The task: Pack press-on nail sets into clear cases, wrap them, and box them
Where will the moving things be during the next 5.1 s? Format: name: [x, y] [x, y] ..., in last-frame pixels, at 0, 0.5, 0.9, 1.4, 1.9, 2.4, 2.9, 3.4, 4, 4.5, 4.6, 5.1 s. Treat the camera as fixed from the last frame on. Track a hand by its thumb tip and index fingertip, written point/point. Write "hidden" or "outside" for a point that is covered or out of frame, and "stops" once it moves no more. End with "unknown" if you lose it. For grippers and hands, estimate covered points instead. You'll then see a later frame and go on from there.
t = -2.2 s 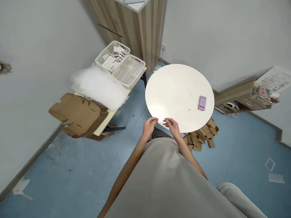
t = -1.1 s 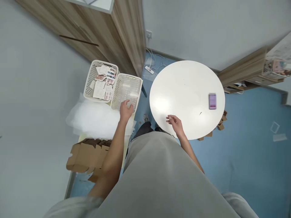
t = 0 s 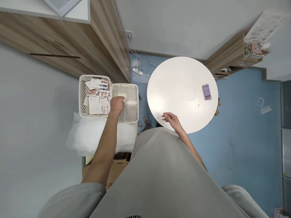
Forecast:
clear plastic hinged case: hidden [145, 108] [168, 113] [172, 117] [178, 116] [174, 115] [173, 114] [178, 113] [172, 113] [165, 116] [164, 115] [164, 110]
left hand: [125, 103]/[125, 98] [146, 107]/[143, 105] [169, 114]/[165, 109] [175, 120]/[167, 111] [176, 121]/[173, 111] [173, 115]/[170, 114] [176, 115]/[172, 112] [181, 117]/[177, 113] [171, 114]/[168, 113] [170, 114]/[169, 116] [169, 114]/[168, 115] [163, 112]/[160, 109]
right hand: [164, 114]/[162, 114] [160, 114]/[159, 112] [166, 118]/[167, 111] [178, 123]/[174, 116] [185, 112]/[180, 113] [180, 112]/[176, 111] [177, 112]/[175, 114] [174, 113]/[173, 117] [178, 110]/[177, 113] [166, 115]/[166, 116] [167, 114]/[167, 115] [169, 107]/[168, 111]

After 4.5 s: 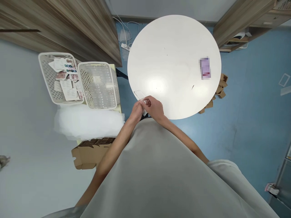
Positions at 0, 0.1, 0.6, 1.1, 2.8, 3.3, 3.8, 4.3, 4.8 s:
clear plastic hinged case: [141, 102] [141, 101] [144, 95] [141, 87] [142, 86] [142, 86] [142, 86] [142, 86] [142, 89]
card of blue press-on nails: [70, 68] [70, 68] [70, 68] [70, 68] [63, 71] [105, 86] [142, 92] [142, 91] [143, 93]
left hand: [147, 99]/[148, 101] [146, 99]/[147, 101] [141, 97]/[140, 94] [127, 99]/[126, 97] [62, 72]/[66, 73] [102, 89]/[107, 92] [139, 97]/[140, 96] [139, 96]/[138, 91] [140, 93]/[139, 89]
right hand: [140, 101]/[142, 102] [141, 100]/[144, 101] [146, 91]/[148, 95] [143, 83]/[144, 87] [75, 90]/[86, 91] [108, 88]/[116, 90] [146, 93]/[146, 95] [146, 91]/[146, 93] [148, 91]/[149, 89]

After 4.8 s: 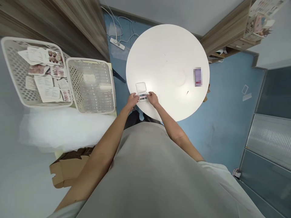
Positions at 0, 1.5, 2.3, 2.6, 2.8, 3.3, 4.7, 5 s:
clear plastic hinged case: [142, 92] [158, 105] [157, 86] stops
card of blue press-on nails: [143, 97] [158, 105] [157, 86] stops
white foam wrap sheet: hidden hidden hidden hidden [70, 132] [65, 133] [126, 132] [161, 115]
left hand: [140, 97]/[137, 92] [159, 108]/[150, 100] [144, 118]/[139, 114] [125, 129]/[118, 125] [114, 131]/[102, 128] [107, 130]/[93, 128] [132, 122]/[132, 120] [153, 108]/[155, 102]
right hand: [147, 94]/[147, 93] [161, 108]/[159, 105] [158, 89]/[159, 86] [160, 91]/[161, 85] [156, 97]/[155, 92] [141, 116]/[141, 113] [144, 114]/[140, 111] [174, 103]/[168, 97]

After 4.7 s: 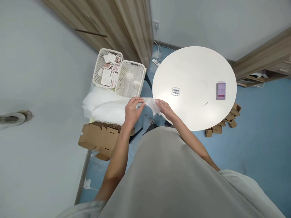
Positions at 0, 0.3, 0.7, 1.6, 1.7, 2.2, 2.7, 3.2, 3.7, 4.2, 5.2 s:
clear plastic hinged case: [176, 91] [176, 91] [176, 91] [176, 91] [176, 91] [175, 93] [182, 102] [181, 103] [182, 102] [181, 103] [181, 105]
card of blue press-on nails: [176, 91] [176, 91] [176, 91] [176, 91] [176, 91] [175, 92] [182, 102] [181, 104] [182, 102] [181, 103] [181, 105]
white foam wrap sheet: [136, 108] [168, 103] [188, 98] [192, 91] [190, 92] [189, 94] [187, 91] [187, 91] [186, 89] [180, 86] [184, 90]
left hand: [144, 103]/[144, 102] [164, 96]/[167, 92] [184, 86]/[185, 84] [188, 84]/[186, 75] [183, 85]/[181, 75] [173, 97]/[173, 89] [180, 107]/[181, 98] stops
right hand: [155, 101]/[154, 101] [184, 98]/[181, 94] [210, 103]/[207, 94] [194, 117]/[194, 112] [193, 117]/[193, 112] [190, 115]/[193, 111] [184, 108]/[186, 105] [194, 106]/[194, 105] [187, 108]/[187, 102] [178, 111]/[175, 106] [185, 100]/[184, 102]

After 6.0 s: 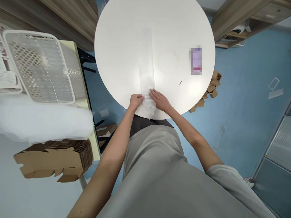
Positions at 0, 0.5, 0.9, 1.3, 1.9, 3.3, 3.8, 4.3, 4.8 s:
white foam wrap sheet: [147, 74] [147, 76] [146, 73] [145, 66] [142, 65] [145, 68] [144, 67] [145, 85] [145, 82]
left hand: [144, 97]/[144, 99] [144, 100]/[150, 91] [145, 102]/[148, 91] [147, 91]/[145, 91] [146, 86]/[143, 82] [144, 85]/[143, 92] [147, 86]/[146, 76] [146, 104]/[148, 95] [142, 91]/[142, 97]
right hand: [157, 101]/[148, 92] [157, 101]/[148, 92] [156, 98]/[149, 92] [149, 89]/[151, 91] [149, 86]/[146, 82] [149, 86]/[151, 85] [147, 83]/[145, 76] [148, 103]/[147, 96] [147, 91]/[149, 86]

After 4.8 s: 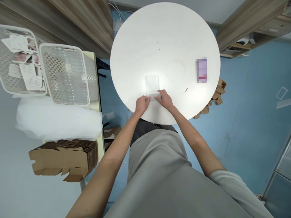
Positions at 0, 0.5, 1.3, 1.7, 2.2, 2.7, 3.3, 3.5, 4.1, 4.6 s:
white foam wrap sheet: [153, 88] [152, 86] [154, 97] [154, 96] [155, 93] [156, 95] [129, 87] [118, 72] [125, 71] [125, 71]
left hand: [150, 97]/[149, 102] [152, 97]/[154, 91] [151, 104]/[151, 100] [151, 101]/[150, 100] [151, 96]/[154, 89] [152, 98]/[155, 93] [128, 86]/[128, 85] [116, 73]/[116, 72] [120, 77]/[118, 76] [120, 126]/[120, 128]
right hand: [154, 96]/[156, 92] [154, 98]/[151, 92] [155, 104]/[155, 100] [156, 101]/[157, 98] [155, 97]/[159, 92] [158, 100]/[157, 106] [131, 85]/[136, 86] [120, 71]/[126, 72] [131, 81]/[133, 80] [126, 117]/[125, 117]

